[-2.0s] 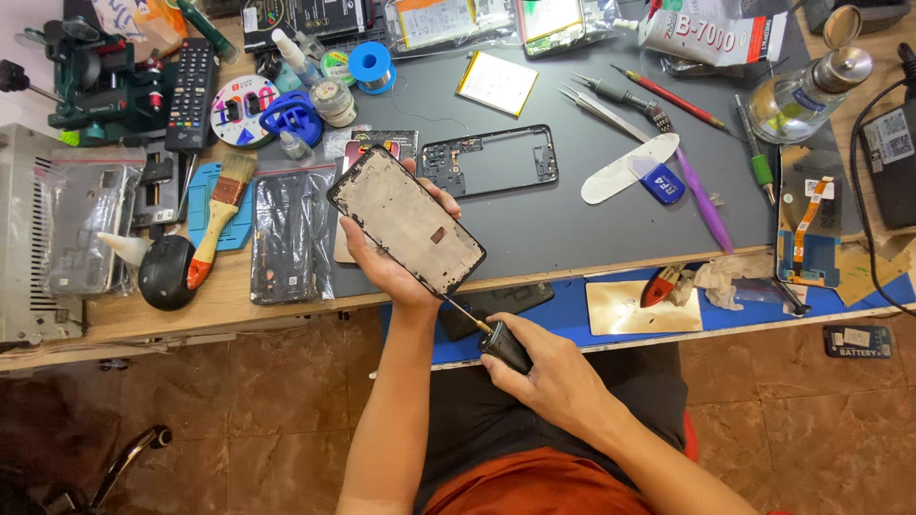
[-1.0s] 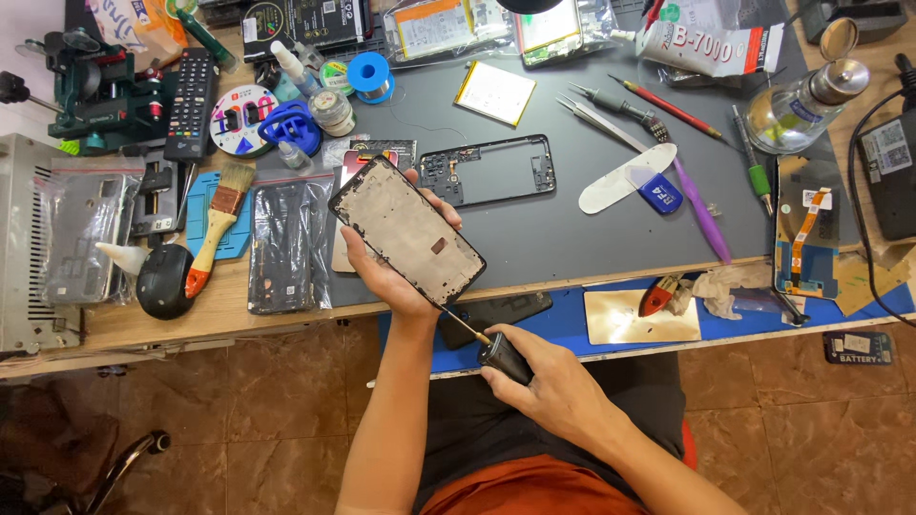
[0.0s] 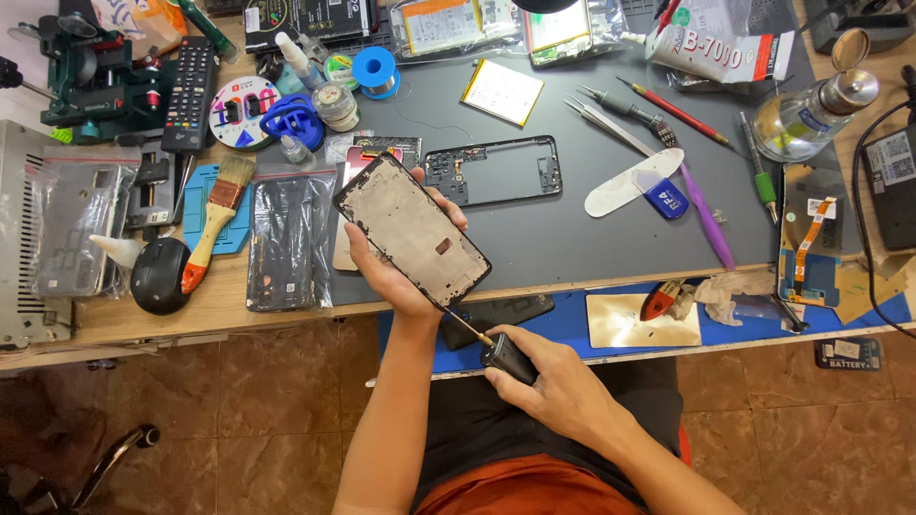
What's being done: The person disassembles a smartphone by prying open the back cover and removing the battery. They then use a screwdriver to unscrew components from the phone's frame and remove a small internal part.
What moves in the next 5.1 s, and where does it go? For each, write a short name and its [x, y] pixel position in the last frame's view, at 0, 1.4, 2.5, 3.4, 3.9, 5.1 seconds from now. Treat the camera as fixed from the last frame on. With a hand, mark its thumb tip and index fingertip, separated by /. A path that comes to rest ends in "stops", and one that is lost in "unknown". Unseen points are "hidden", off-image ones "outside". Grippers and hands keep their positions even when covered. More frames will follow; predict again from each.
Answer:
smartphone chassis with metal plate: [412, 232] [555, 198] [525, 250] stops
black electric rotary tool with thin shaft: [514, 360] [644, 349] [559, 336] [554, 337] [549, 337] [542, 345]
left hand: [348, 223]/[420, 173] [569, 207]/[548, 165] [536, 241]/[552, 240] [541, 248]/[556, 256] [535, 242]/[562, 243] [509, 218]/[550, 231]
right hand: [491, 374]/[485, 342] [648, 323]/[626, 296] [554, 312]/[536, 291] [552, 323]/[531, 299] [548, 320]/[529, 310] [537, 334]/[523, 334]

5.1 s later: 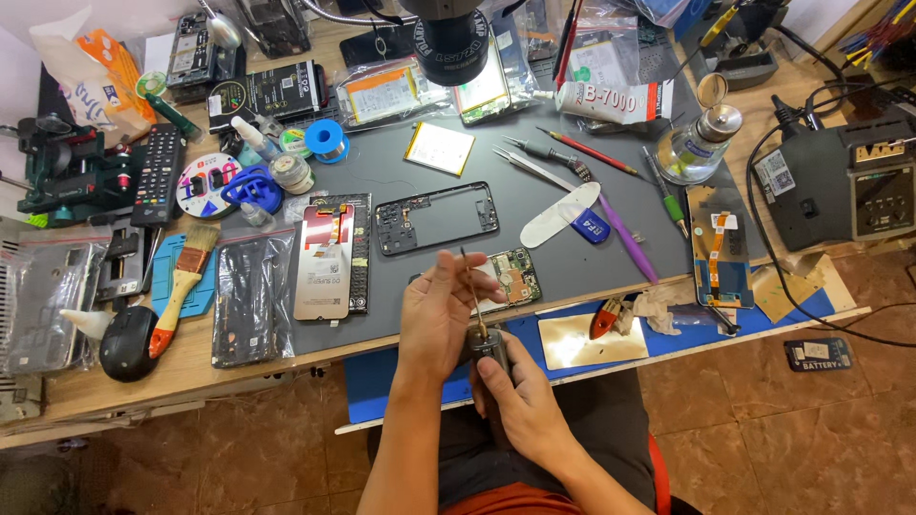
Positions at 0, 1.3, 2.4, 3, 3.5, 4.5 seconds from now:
black electric rotary tool with thin shaft: [490, 369] [492, 373] [463, 401] [470, 413] [470, 432] hidden
small blue RF4 scraper tool: [590, 226] [590, 226] [535, 319] [509, 337] [513, 333] [515, 348]
left hand: [446, 255]/[487, 263] [477, 297]/[494, 297] [475, 327]/[475, 326] [496, 350]/[490, 355] [501, 342]/[494, 356] [500, 345]/[489, 369]
right hand: [483, 358]/[475, 361] [487, 363]/[487, 327] [531, 326]/[505, 305] [506, 329]/[491, 318] [511, 320]/[504, 319] [514, 329]/[493, 329]

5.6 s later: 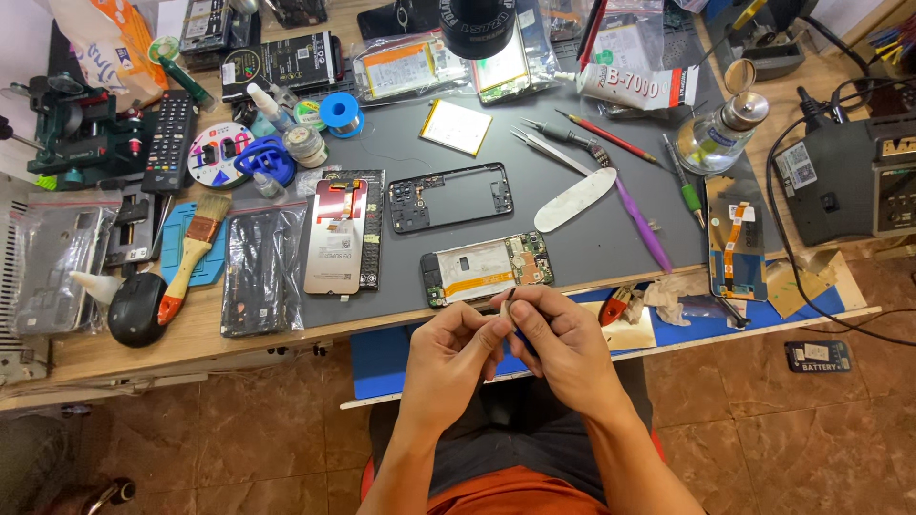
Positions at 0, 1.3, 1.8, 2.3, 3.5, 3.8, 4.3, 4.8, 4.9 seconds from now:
black electric rotary tool with thin shaft: hidden hidden hidden hidden [440, 401] [456, 425] [459, 433] [436, 384] [412, 372]
small blue RF4 scraper tool: [518, 323] [462, 341] [470, 369] [469, 380] [476, 344] [469, 335] [472, 322] [473, 329] [522, 314]
left hand: [505, 321]/[492, 346] [429, 355]/[442, 359] [437, 370]/[443, 381] [441, 372]/[451, 379] [493, 382]/[462, 379] [474, 353]/[473, 368] [474, 336]/[473, 355] [444, 342]/[455, 338] [416, 336]/[429, 321]
right hand: [518, 306]/[497, 305] [445, 338]/[434, 338] [457, 352]/[445, 355] [451, 369]/[439, 356] [475, 325]/[456, 333] [473, 317]/[453, 325] [480, 307]/[464, 308] [471, 301]/[444, 287] [514, 276]/[502, 294]

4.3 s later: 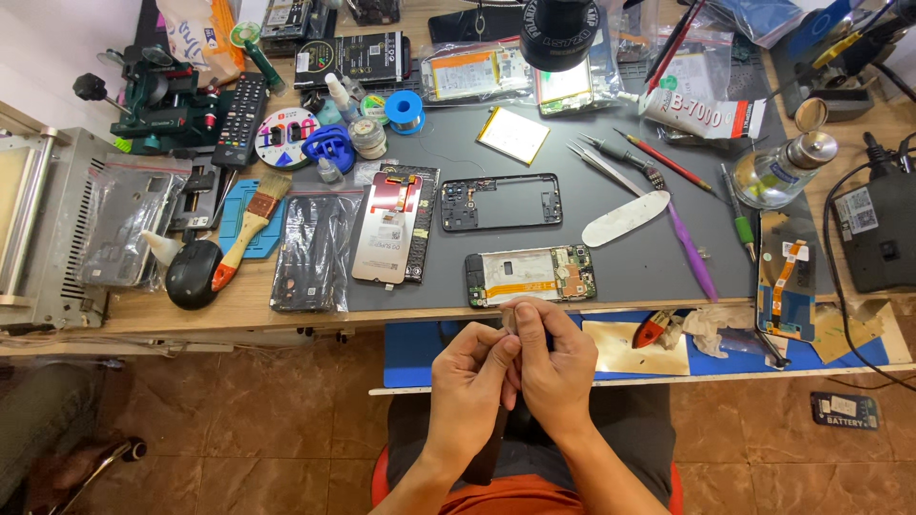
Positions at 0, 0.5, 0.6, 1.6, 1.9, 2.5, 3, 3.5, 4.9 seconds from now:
smartphone chassis with metal plate: [531, 276] [531, 276] [531, 276] [531, 276] [531, 276] [531, 276] [531, 276] [530, 274] [466, 240]
black electric rotary tool with thin shaft: [492, 432] [475, 381] [453, 366] [330, 336] [320, 317] [318, 328] [513, 348] [657, 328] [548, 326]
small blue RF4 scraper tool: [515, 325] [517, 332] [565, 324] [667, 248] stops
left hand: [516, 339]/[513, 357] [487, 341]/[497, 338] [461, 331]/[474, 319] [480, 378]/[487, 363] [451, 397]/[463, 380] [344, 292]/[366, 273] [461, 252]/[474, 232] [531, 309]/[537, 251] [425, 235]/[487, 205]
right hand: [527, 311]/[509, 311] [520, 304]/[492, 287] [563, 285]/[548, 301] [506, 373]/[532, 428] [505, 414]/[540, 440] [617, 196]/[620, 188] [493, 359]/[494, 315] [644, 316]/[645, 310] [528, 323]/[538, 323]

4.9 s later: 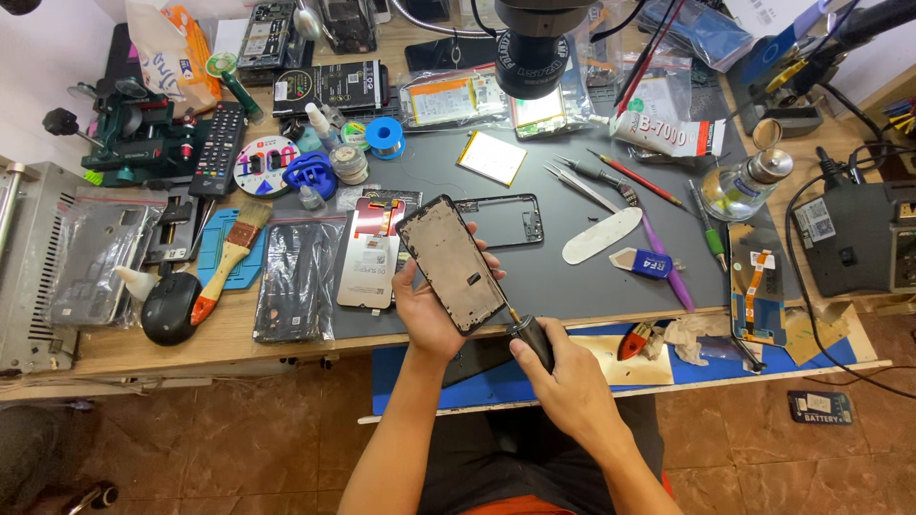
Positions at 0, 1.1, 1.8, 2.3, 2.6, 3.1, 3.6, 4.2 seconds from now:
black electric rotary tool with thin shaft: [537, 345] [525, 339] [526, 329] [528, 327] [527, 326] [524, 317] [522, 312] [521, 307]
right hand: [517, 343]/[527, 342] [506, 338]/[514, 333] [506, 330]/[517, 321] [508, 327]/[519, 318] [507, 327]/[519, 319] [501, 314]/[515, 305] [499, 310]/[513, 302] [499, 306]/[514, 298]

